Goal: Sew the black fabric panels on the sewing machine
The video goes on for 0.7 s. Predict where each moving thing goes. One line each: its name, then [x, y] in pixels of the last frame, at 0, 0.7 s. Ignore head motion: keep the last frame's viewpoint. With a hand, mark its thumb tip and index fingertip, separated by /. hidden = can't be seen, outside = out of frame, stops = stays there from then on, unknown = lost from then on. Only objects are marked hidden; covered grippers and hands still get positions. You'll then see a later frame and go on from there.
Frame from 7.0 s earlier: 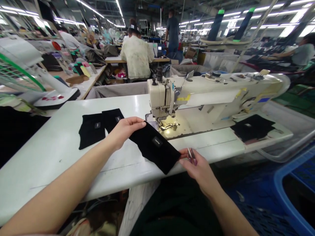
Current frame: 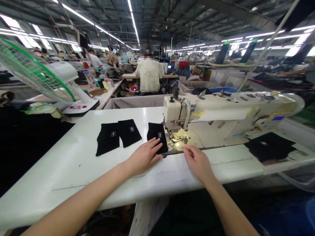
black fabric panel with label: [157, 136] [159, 148]
left hand: [162, 156]/[163, 145] [166, 163]/[162, 146]

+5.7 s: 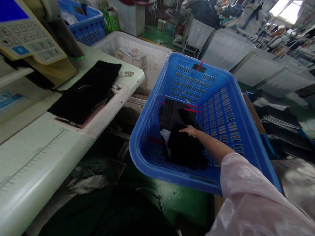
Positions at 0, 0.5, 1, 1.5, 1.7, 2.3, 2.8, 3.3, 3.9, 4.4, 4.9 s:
stack of black fabric panels: [185, 146] [184, 146] [184, 132] hidden hidden hidden hidden hidden hidden hidden hidden
right hand: [180, 129]/[181, 129] [179, 131]/[180, 131] [185, 115]/[193, 118] unknown

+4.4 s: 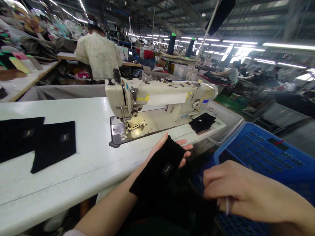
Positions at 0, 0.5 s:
stack of black fabric panels: [163, 172] [171, 174]
small metal thread snips: [228, 205] [212, 167]
right hand: [214, 201]/[217, 212] [191, 181]/[189, 178]

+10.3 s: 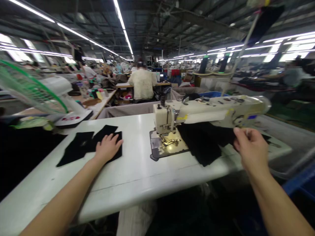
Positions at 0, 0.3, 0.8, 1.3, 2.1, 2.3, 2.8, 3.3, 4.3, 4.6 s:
black fabric panel with label: [113, 147] [104, 150] stops
black fabric panel with label: [223, 136] [220, 151] [187, 175] [182, 170] [167, 170] [165, 170] [162, 167] [160, 165] stops
small metal thread snips: hidden [255, 137] [219, 152] [217, 154] [196, 181] [191, 186] [185, 193] [177, 190] hidden hidden
left hand: [120, 141]/[118, 138] [131, 141]/[130, 141] [162, 149]/[178, 165] [168, 162]/[165, 160] [165, 144]/[160, 148] [166, 144]/[160, 146] [160, 143]/[159, 145] stops
right hand: [235, 128]/[239, 135] [233, 133]/[235, 139] [203, 151]/[208, 155] [202, 156]/[203, 155] [184, 183]/[187, 188] [179, 184]/[179, 183] [183, 183]/[175, 184] [181, 185]/[173, 184] [182, 188]/[174, 185] [182, 185]/[173, 183]

